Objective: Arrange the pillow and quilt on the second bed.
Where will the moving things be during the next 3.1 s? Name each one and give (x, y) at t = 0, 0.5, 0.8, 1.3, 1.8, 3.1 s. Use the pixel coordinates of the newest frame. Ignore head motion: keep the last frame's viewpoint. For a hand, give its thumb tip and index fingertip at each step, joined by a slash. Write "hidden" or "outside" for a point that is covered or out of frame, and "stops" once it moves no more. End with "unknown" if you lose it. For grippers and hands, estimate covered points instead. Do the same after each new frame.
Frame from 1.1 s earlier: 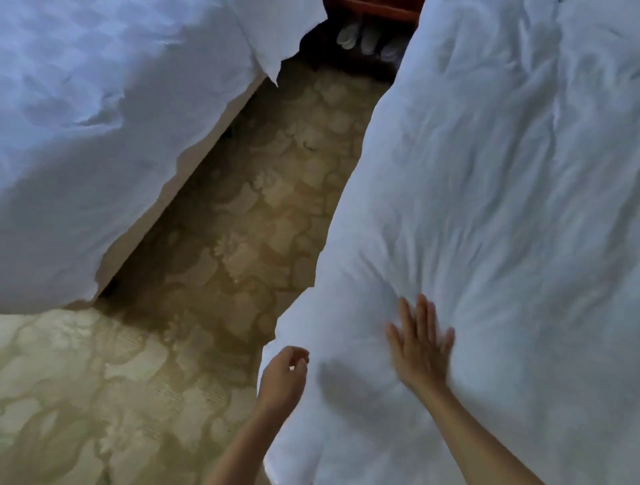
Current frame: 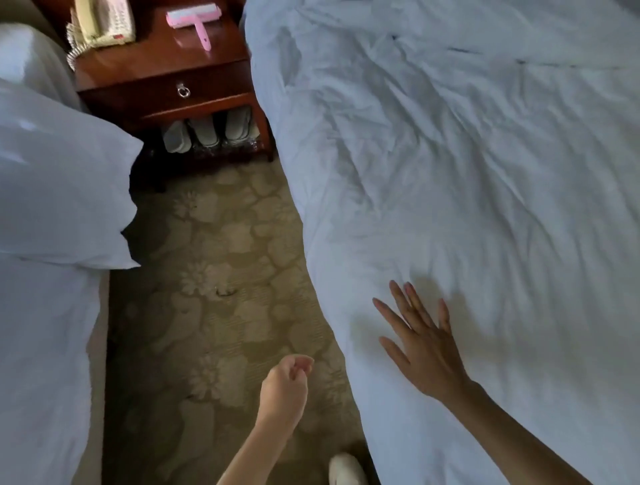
white quilt: (480, 220) (480, 220) (480, 220) (480, 220) (480, 220) (468, 233)
left hand: (297, 366)/(314, 358) (303, 176)/(316, 171) (285, 126)/(297, 118) outside outside (305, 107)/(309, 101)
right hand: (388, 326)/(384, 300) (346, 173)/(340, 168) (319, 171)/(313, 155) (334, 30)/(337, 35) (330, 38)/(335, 44) (376, 159)/(381, 176)

